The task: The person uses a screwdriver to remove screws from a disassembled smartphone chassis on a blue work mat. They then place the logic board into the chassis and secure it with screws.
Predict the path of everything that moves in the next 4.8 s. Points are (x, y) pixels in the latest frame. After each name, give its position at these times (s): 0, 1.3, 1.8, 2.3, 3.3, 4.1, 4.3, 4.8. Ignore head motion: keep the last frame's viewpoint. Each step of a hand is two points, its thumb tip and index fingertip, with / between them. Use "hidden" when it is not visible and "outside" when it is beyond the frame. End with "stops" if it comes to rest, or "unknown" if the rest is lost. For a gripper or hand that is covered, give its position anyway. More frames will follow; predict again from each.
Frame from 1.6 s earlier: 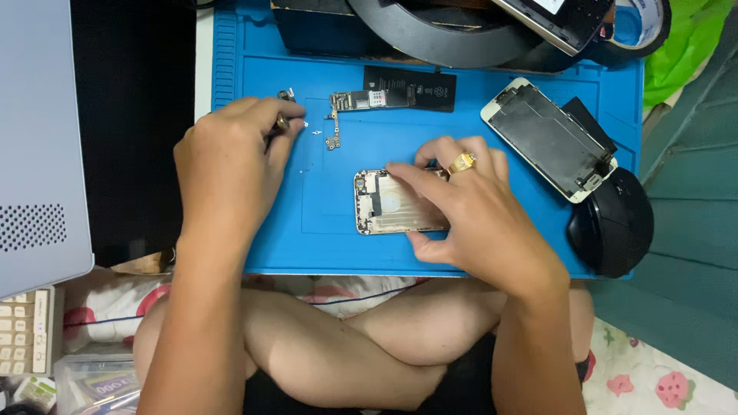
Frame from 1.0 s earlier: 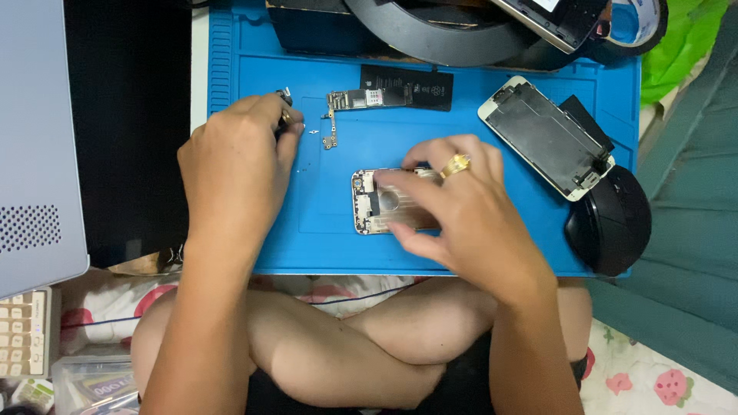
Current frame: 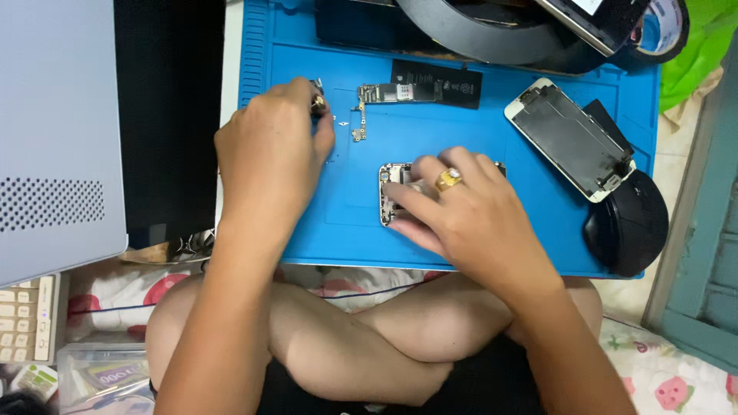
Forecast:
brass precision screwdriver: (317, 105) (313, 132) (312, 111) (313, 106) (362, 156) (367, 169) (354, 153) (318, 147)
small metal bracket: hidden (332, 107) hidden hidden (407, 176) (403, 188) hidden hidden
left hand: (323, 113)/(306, 113) (321, 154)/(324, 143) (327, 117)/(329, 100) (336, 114)/(327, 120) (402, 162)/(396, 169) (400, 177)/(394, 191) (379, 154)/(383, 165) (354, 133)/(355, 140)
right hand: (389, 218)/(395, 191) (400, 176)/(397, 172) (414, 171)/(406, 170) (419, 169)/(411, 168) (410, 177)/(408, 183) (401, 191)/(407, 182) (400, 183)/(410, 180) (387, 180)/(394, 175)

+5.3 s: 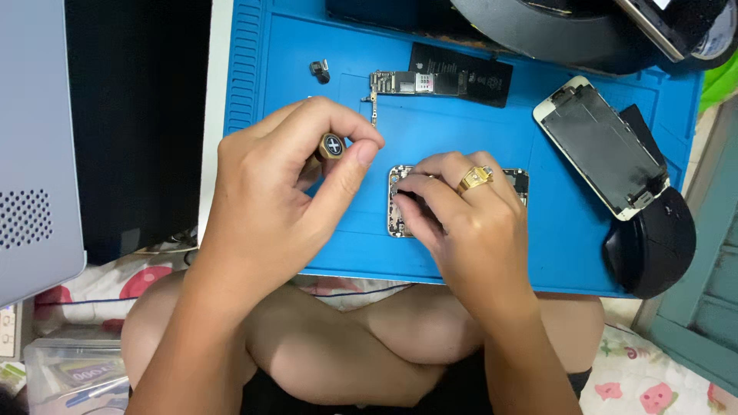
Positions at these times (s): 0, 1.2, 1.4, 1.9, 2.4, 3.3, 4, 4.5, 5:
brass precision screwdriver: (325, 151) (235, 133) (217, 129) (233, 80) (290, 107) (357, 143) (359, 146) (346, 150) (370, 161)
left hand: (368, 141)/(369, 148) (244, 100)/(309, 134) (148, 75)/(244, 112) (266, 70)/(235, 66) (317, 102)/(293, 85) (376, 146)/(357, 127) (385, 149)/(366, 132) (383, 160)/(341, 101) (393, 182)/(369, 131)
right hand: (396, 187)/(403, 182) (402, 214)/(405, 204) (396, 216)/(402, 203) (380, 231)/(402, 208) (408, 193)/(417, 183) (416, 190)/(426, 202) (410, 191)/(429, 205) (383, 224)/(405, 199) (379, 225)/(396, 202)

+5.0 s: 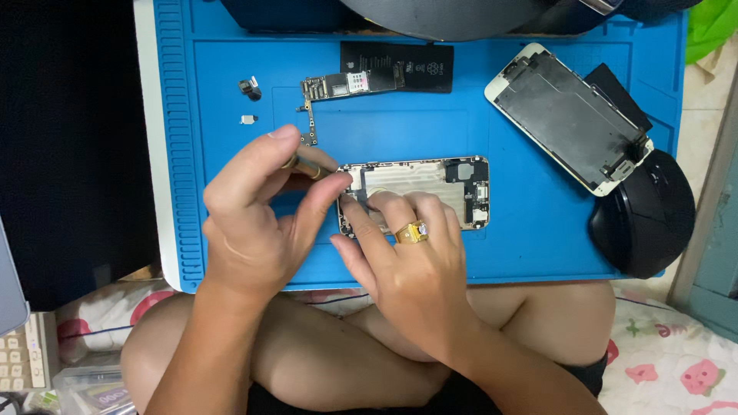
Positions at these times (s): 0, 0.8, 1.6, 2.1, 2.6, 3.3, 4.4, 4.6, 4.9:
brass precision screwdriver: (306, 167) (351, 185) (358, 182) (360, 195) (359, 195) (271, 155) (173, 133) (137, 107) (210, 95)
left hand: (341, 184)/(290, 138) (358, 182)/(343, 169) (339, 178)/(351, 171) (351, 188)/(358, 180) (345, 192)/(361, 174) (287, 164)/(218, 120) (190, 140)/(57, 89) (126, 123)/(140, 75) (258, 124)/(265, 106)
right hand: (336, 229)/(349, 204) (341, 227)/(351, 209) (343, 224)/(347, 200) (346, 222)/(349, 203) (347, 222)/(350, 203) (347, 222)/(344, 200) (350, 232)/(357, 193) (379, 238)/(391, 162) (396, 229)/(390, 172)

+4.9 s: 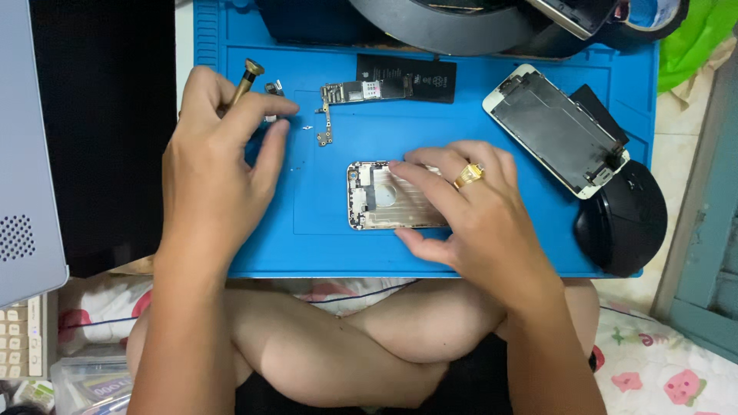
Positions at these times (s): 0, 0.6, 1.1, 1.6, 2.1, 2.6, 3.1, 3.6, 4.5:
brass precision screwdriver: (241, 92) (228, 97) (243, 102) (264, 136) (318, 160) (240, 104) (236, 109) (260, 120) (259, 119)
tiny silver clip: (307, 128) (307, 128) (307, 128) (349, 161) (387, 190) hidden hidden hidden hidden
left hand: (280, 121)/(288, 106) (237, 75)/(153, 8) (250, 85)/(193, 21) (273, 125)/(212, 64) (321, 148)/(277, 91) (242, 86)/(187, 36) (239, 88)/(175, 35) (268, 97)/(220, 62) (267, 98)/(220, 59)
right hand: (398, 224)/(396, 169) (379, 240)/(402, 148) (389, 190)/(395, 166) (382, 190)/(390, 166) (383, 188)/(395, 188) (385, 187)/(394, 189) (384, 189)/(393, 189) (378, 190)/(390, 188) (378, 191)/(388, 189)

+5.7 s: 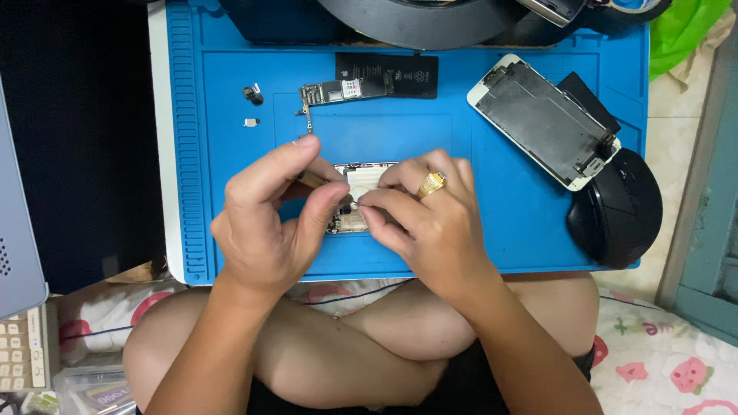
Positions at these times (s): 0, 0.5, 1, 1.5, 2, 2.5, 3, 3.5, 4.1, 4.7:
brass precision screwdriver: (314, 181) (314, 181) (308, 176) (312, 173) (335, 173) (344, 173) hidden hidden (352, 171) (352, 171)
open phone chassis: (392, 197) (392, 197) (392, 197) (374, 214) (368, 219) stops
left hand: (338, 190)/(303, 149) (339, 191)/(304, 151) (334, 184)/(293, 141) (342, 184)/(300, 146) (362, 180)/(338, 167) (365, 180)/(342, 156) (377, 178)/(358, 161) (369, 168)/(360, 151) (368, 173)/(361, 144) (368, 174)/(360, 146)
right hand: (364, 192)/(369, 203) (363, 193)/(368, 204) (362, 210)/(376, 185) (357, 265)/(365, 179) (357, 269)/(373, 182) (354, 268)/(372, 184) (355, 264)/(370, 195) (352, 261)/(366, 190) stops

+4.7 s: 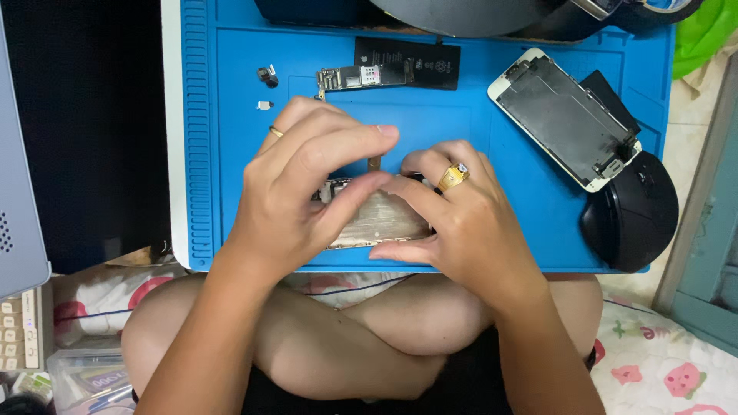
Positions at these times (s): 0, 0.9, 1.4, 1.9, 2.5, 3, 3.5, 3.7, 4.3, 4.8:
brass precision screwdriver: (375, 163) (374, 165) (370, 148) (370, 151) (216, 103) (205, 102) (201, 107) (172, 101) (146, 109) (230, 82)
L-shaped logic board: (360, 77) (360, 77) (360, 77) (360, 77) (360, 77) (360, 77) (360, 77) (360, 77) (359, 75) (383, 87)
left hand: (390, 166)/(387, 136) (389, 175)/(388, 144) (374, 165)/(372, 115) (372, 160)/(373, 122) (239, 106)/(115, 45) (219, 106)/(114, 34) (209, 105)/(112, 30) (173, 98)/(61, 24) (130, 89)/(36, 19) (235, 116)/(287, 95)
right hand: (364, 255)/(380, 180) (364, 252)/(383, 183) (366, 253)/(385, 185) (365, 254)/(385, 184) (367, 254)/(381, 183) (372, 248)/(379, 181) (378, 249)/(384, 177) (396, 161)/(394, 120) (404, 97)/(400, 70) (424, 120)/(422, 91)

